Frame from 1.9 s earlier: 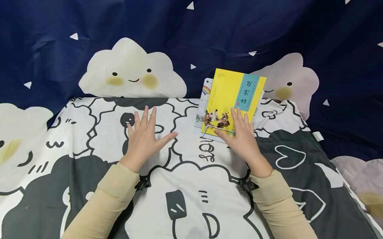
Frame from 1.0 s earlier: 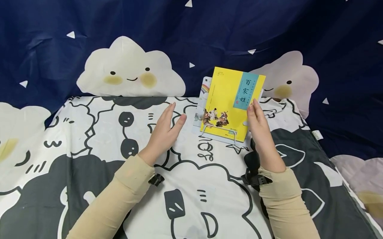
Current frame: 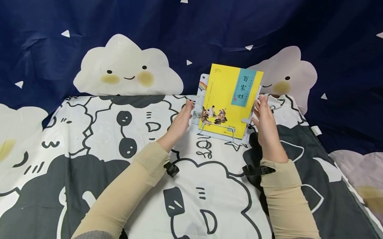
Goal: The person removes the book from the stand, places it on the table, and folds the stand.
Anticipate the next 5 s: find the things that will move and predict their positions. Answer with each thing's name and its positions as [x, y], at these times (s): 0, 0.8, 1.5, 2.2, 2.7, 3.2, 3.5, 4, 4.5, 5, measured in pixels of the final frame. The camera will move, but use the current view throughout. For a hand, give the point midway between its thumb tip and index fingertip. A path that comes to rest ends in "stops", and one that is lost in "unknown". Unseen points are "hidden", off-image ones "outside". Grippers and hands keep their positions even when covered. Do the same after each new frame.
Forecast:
yellow book: [229, 100] [229, 100] [232, 99] [232, 96] [231, 95] [231, 95] [231, 94] [229, 94] [229, 93] [232, 87]
right hand: [266, 96] [264, 98] [264, 99] [261, 98] stops

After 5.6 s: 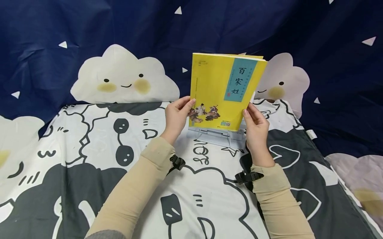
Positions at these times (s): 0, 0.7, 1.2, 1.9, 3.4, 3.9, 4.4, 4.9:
yellow book: [223, 92] [211, 99] [206, 105] [198, 110] [166, 125] [155, 132] [145, 134] [137, 134]
left hand: [200, 99] [190, 103] [186, 105] [176, 107] [145, 117] [136, 124] [127, 127] [119, 128]
right hand: [250, 106] [243, 110] [237, 110] [231, 112] [198, 123] [185, 131] [175, 133] [165, 134]

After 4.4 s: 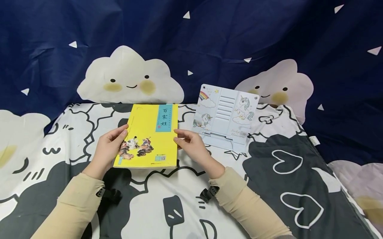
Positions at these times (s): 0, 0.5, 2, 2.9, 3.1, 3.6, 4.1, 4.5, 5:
yellow book: [150, 135] [141, 134] [136, 139] stops
left hand: [132, 126] [124, 127] [122, 135] [122, 138] [121, 137] [127, 124] [140, 121] [153, 122] [165, 123]
right hand: [178, 134] [169, 135] [162, 139] [162, 141] [164, 141] [171, 134] [185, 127] [196, 124] [215, 121]

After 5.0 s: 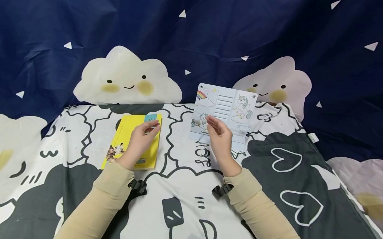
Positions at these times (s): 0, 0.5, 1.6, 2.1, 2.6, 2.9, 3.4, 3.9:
left hand: [163, 124] [174, 120] [191, 122] unknown
right hand: [213, 120] [238, 116] [259, 118] [259, 119] [257, 120] [257, 122] stops

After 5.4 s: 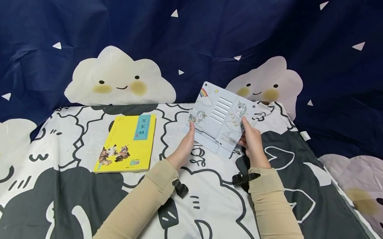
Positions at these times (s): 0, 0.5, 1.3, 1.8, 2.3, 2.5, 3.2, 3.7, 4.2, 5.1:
right hand: [244, 124] [241, 125] [239, 123] [238, 124] [235, 127] [234, 128] [232, 129] [229, 130] [227, 130] [225, 128]

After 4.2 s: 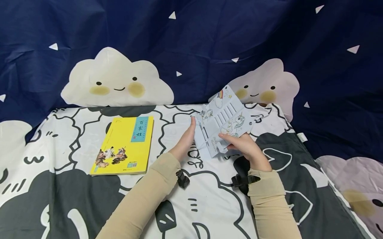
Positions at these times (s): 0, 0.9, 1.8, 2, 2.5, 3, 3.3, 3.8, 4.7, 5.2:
pale blue unicorn book stand: [223, 121] [216, 120] [209, 119] [207, 119] stops
left hand: [199, 118] [203, 122] [218, 124] [218, 124] [212, 121] stops
right hand: [225, 132] [223, 129] [216, 131] [211, 133] [210, 140] [215, 128] [233, 114] [240, 118] [229, 127] [221, 138]

